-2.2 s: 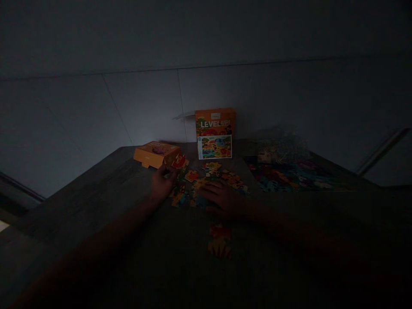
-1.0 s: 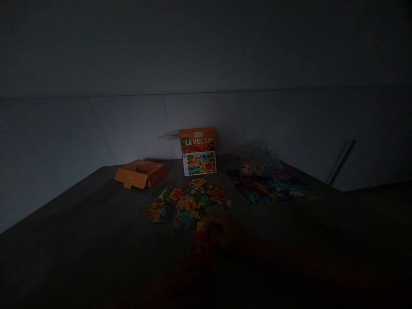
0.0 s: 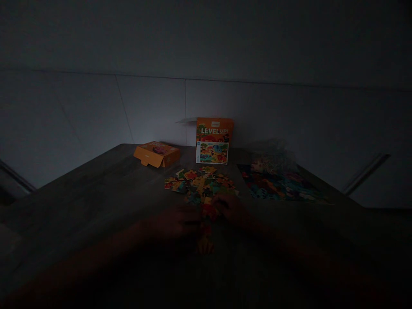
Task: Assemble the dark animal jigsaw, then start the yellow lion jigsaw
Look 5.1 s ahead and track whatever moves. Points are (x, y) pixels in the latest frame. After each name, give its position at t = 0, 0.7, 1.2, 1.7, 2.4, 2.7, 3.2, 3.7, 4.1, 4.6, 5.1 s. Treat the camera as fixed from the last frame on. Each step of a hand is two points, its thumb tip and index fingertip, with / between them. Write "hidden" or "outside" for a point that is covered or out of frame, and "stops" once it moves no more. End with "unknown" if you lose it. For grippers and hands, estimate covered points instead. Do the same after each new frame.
red lion-head jigsaw piece: (208, 209) (207, 223) stops
yellow lion-body jigsaw piece: (205, 243) (207, 255) stops
left hand: (196, 236)/(202, 231) (196, 227)/(203, 224) (197, 230)/(201, 232) (198, 243)/(201, 249) (198, 241)/(197, 246) (199, 242)/(199, 246) (197, 241)/(203, 243) (199, 239)/(201, 243) (198, 239)/(202, 243) (198, 239)/(200, 242) (198, 233)/(198, 237)
right hand: (216, 204)/(212, 207) (209, 219)/(204, 215) (209, 217)/(203, 221) (210, 217)/(204, 220) (212, 222)/(198, 223) (211, 222)/(199, 223) (211, 222)/(198, 223) (210, 223)/(199, 223) (209, 224)/(200, 223) (209, 224)/(202, 225) (211, 227)/(202, 229)

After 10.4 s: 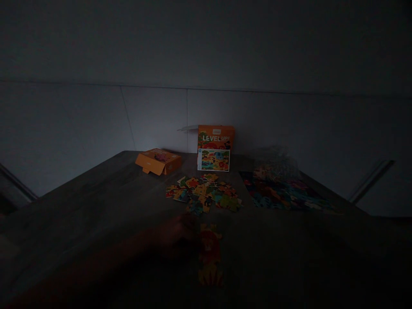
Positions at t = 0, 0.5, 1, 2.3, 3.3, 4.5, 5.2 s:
yellow-green jigsaw piece: hidden hidden hidden hidden hidden (166, 181) (183, 193)
left hand: (195, 251)/(201, 255) (195, 250)/(202, 255) (196, 248)/(200, 254) (189, 213)/(191, 206) (193, 220)/(198, 218) (173, 192)/(170, 190) (185, 197)/(183, 196)

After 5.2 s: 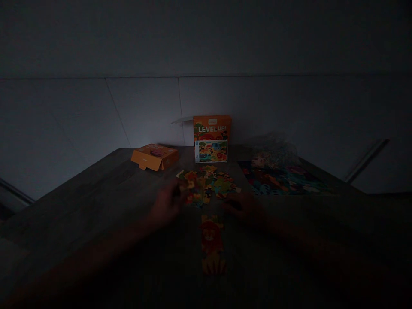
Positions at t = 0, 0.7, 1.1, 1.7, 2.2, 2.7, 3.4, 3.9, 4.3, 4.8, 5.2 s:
yellow-green jigsaw piece: (183, 187) (212, 208) (212, 206) (215, 211) (217, 208) (220, 221) stops
left hand: (185, 191)/(183, 189) (197, 206)/(202, 200) (202, 227)/(218, 216) (202, 243)/(221, 231) (206, 276)/(220, 224) (199, 275)/(213, 226) (203, 274)/(220, 231) (199, 274)/(220, 231) (200, 274)/(220, 231) (200, 275)/(220, 231) (202, 280)/(220, 232)
right hand: (223, 206)/(224, 209) (219, 215)/(226, 221) (220, 217)/(213, 197) (221, 221)/(214, 200) (221, 226)/(216, 199) (233, 238)/(221, 213) (232, 239)/(225, 218) (231, 239)/(227, 219) (231, 239)/(225, 217) (231, 239)/(224, 218) (230, 238)/(227, 221)

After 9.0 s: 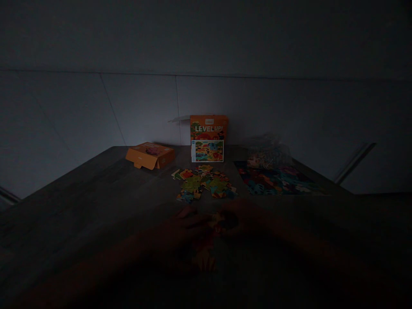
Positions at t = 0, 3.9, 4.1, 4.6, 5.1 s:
left hand: (194, 278)/(215, 232) (203, 244)/(199, 239) (202, 241)/(201, 229) (204, 247)/(198, 245) (195, 238)/(190, 228)
right hand: (223, 236)/(224, 221) (207, 298)/(195, 275) (209, 296)/(197, 284) (204, 294)/(181, 276) (215, 266)/(195, 262)

